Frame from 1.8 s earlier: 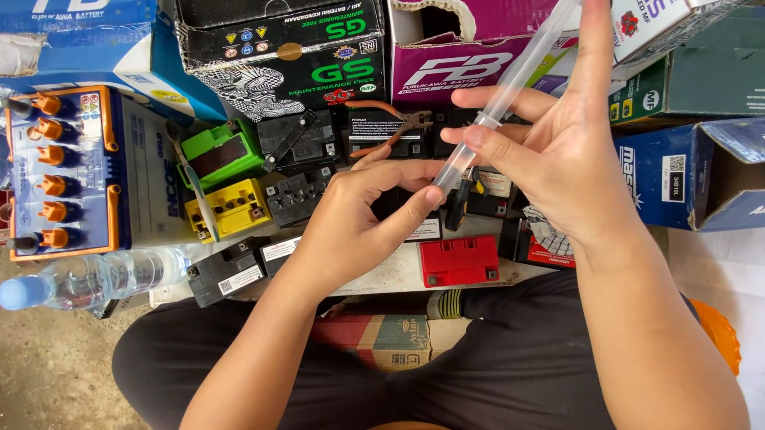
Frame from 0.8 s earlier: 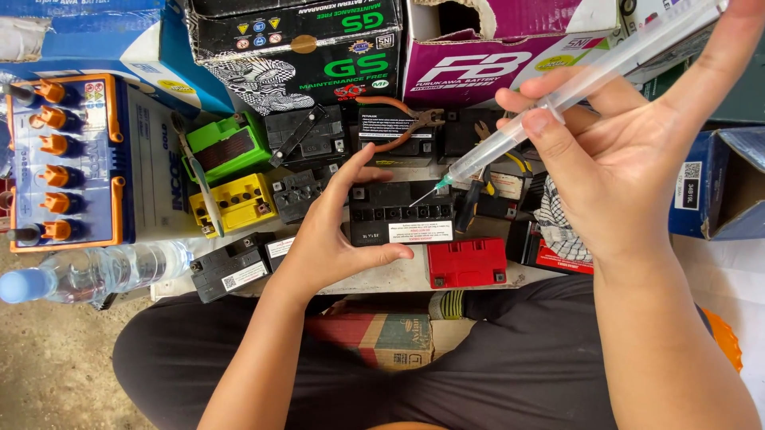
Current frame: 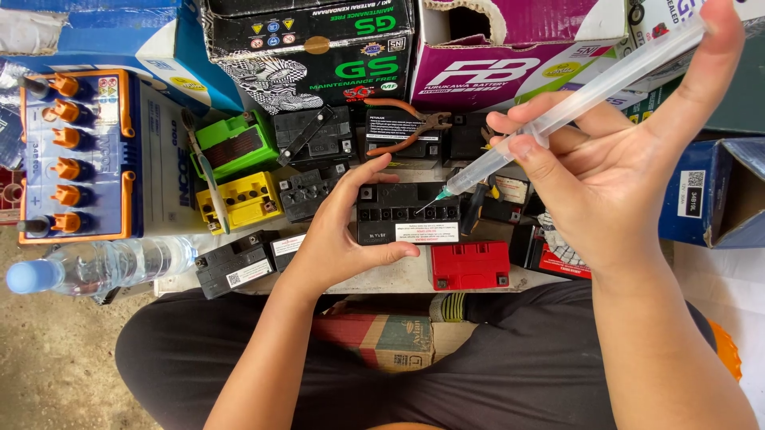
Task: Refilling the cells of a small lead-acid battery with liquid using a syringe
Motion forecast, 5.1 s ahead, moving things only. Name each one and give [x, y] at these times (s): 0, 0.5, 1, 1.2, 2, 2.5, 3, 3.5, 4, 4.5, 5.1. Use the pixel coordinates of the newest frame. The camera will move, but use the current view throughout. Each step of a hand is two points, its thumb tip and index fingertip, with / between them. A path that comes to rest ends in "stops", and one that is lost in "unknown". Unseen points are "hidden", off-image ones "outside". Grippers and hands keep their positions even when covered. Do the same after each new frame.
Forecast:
clear plastic syringe with green needle hub: [535, 134] [532, 144] [529, 146] [528, 146] [526, 146] [524, 146] [522, 147] stops
right hand: [523, 141]/[715, 40] [524, 153]/[716, 39] [519, 155]/[707, 33] [517, 154]/[703, 35] [511, 154]/[696, 64] [511, 153]/[690, 66] [508, 154]/[676, 73] [507, 159]/[669, 78] [505, 163]/[652, 83] [502, 162]/[639, 86] [501, 160]/[638, 83]

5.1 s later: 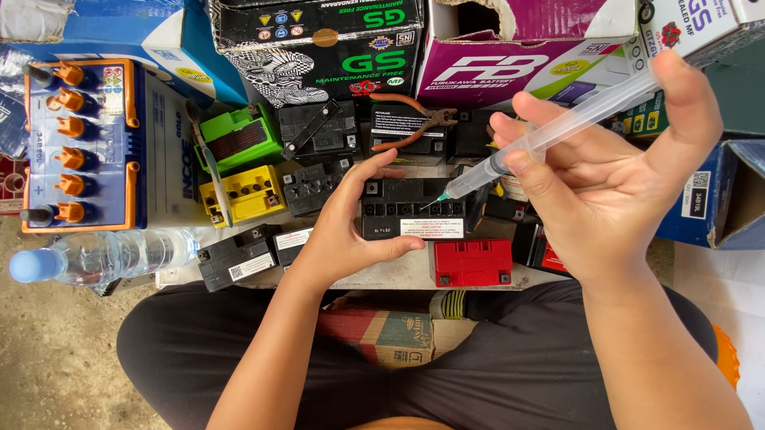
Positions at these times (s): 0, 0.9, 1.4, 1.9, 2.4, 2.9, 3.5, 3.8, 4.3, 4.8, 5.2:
clear plastic syringe with green needle hub: [530, 146] [532, 145] [562, 111] [517, 113] [478, 108] [469, 101] [475, 97] [476, 99] [479, 99] stops
left hand: [419, 251]/[396, 155] [419, 250]/[396, 156] [417, 248]/[394, 154] [419, 249]/[396, 155] [419, 249]/[397, 155] [431, 186]/[444, 152] [448, 179]/[469, 149] [448, 179]/[468, 156] stops
right hand: [511, 158]/[659, 79] [509, 158]/[669, 79] [558, 118]/[683, 8] [612, 37]/[565, 16] [552, 41]/[484, 75] [526, 30]/[464, 60] [525, 22]/[488, 13] [524, 9]/outside [527, 5]/outside [533, 2]/outside [548, 5]/outside

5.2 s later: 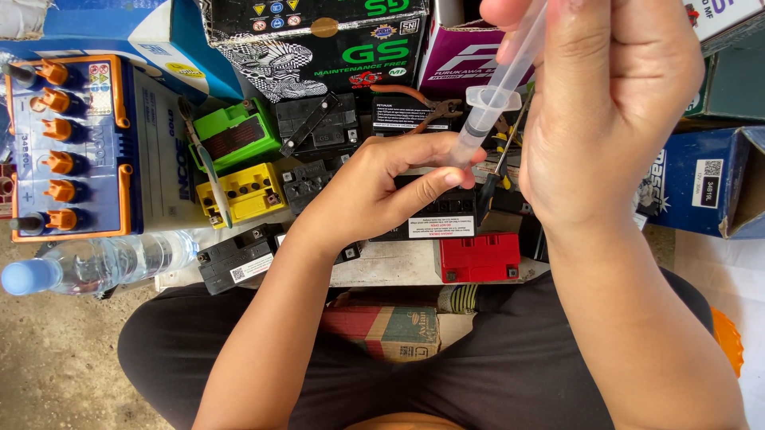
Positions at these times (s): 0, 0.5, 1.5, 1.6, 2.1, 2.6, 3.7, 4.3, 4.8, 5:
clear plastic syringe with green needle hub: [493, 100] [495, 103] [490, 109] [489, 110] [488, 112] [488, 119] [484, 129] stops
left hand: [456, 180]/[477, 155] [455, 182]/[477, 156] [453, 184]/[476, 165] [453, 184]/[475, 164] [451, 185]/[473, 163] [454, 187]/[476, 165] [457, 195]/[477, 177] [458, 197]/[478, 183] stops
right hand: outside outside outside outside outside [610, 12]/outside [530, 142]/[529, 130] [541, 162]/[543, 147] [543, 171]/[546, 154] [547, 173]/[551, 156]

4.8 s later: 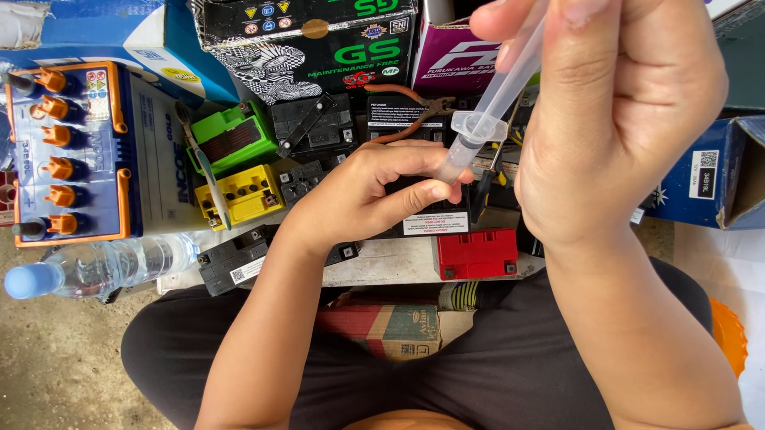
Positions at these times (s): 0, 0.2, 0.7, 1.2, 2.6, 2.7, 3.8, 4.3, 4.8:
clear plastic syringe with green needle hub: [479, 127] [480, 126] [482, 130] [482, 128] [578, 76] [572, 84] [490, 143] [487, 141] [470, 156]
left hand: [449, 195]/[468, 181] [449, 195]/[468, 180] [452, 194]/[470, 177] [449, 191]/[470, 174] [400, 255]/[375, 170] [400, 256]/[373, 169] [396, 253]/[366, 169] stops
right hand: [540, 165]/[543, 149] [543, 168]/[547, 150] [532, 176]/[537, 156] [554, 112]/[571, 57] [546, 95]/outside [533, 110]/outside [469, 154]/[678, 30] [463, 156]/[659, 22] [455, 177]/[642, 54]

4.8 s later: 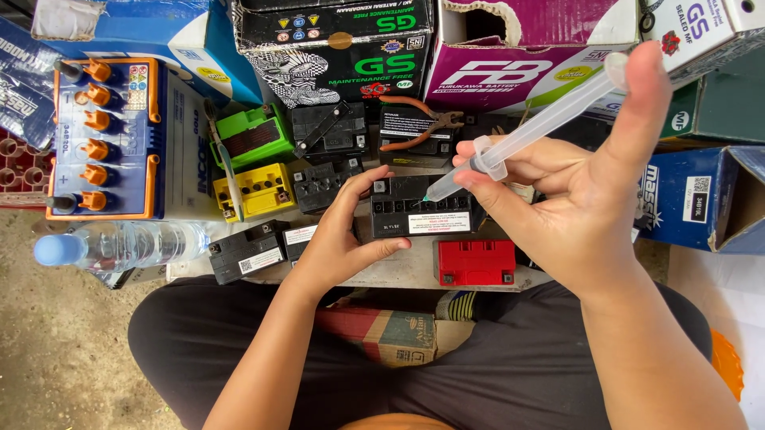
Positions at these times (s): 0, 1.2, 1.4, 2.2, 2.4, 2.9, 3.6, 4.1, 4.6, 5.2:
right hand: [472, 178]/[651, 72] [464, 183]/[600, 83] [464, 183]/[593, 79] [463, 180]/[520, 109] [463, 186]/[560, 92] [463, 183]/[541, 95] [461, 181]/[572, 115] [461, 182]/[560, 118] [460, 182]/[554, 122] [460, 187]/[544, 125]

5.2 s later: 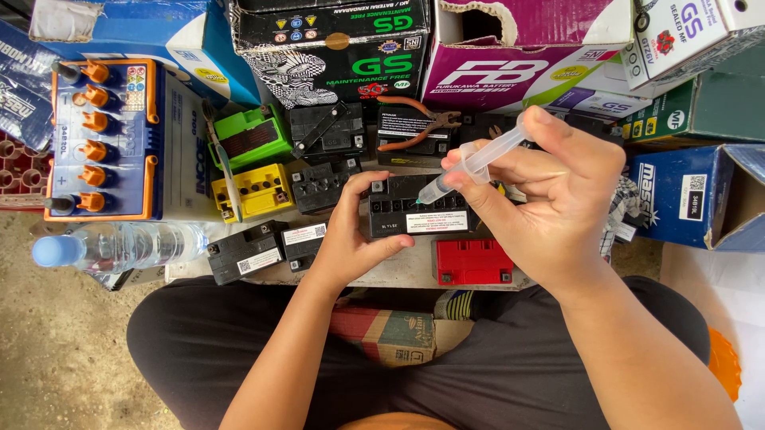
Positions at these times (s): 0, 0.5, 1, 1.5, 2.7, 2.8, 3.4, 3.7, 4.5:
clear plastic syringe with green needle hub: [473, 162] [473, 163] [472, 164] [471, 164] [468, 166] [468, 166] [467, 168] [465, 168] [456, 169]
right hand: [457, 185]/[540, 123] [460, 185]/[536, 127] [458, 184]/[524, 120] [459, 185]/[522, 128] [458, 183]/[511, 140] [458, 182]/[511, 140] [456, 181]/[507, 147] [458, 182]/[505, 149] [450, 176]/[493, 145]

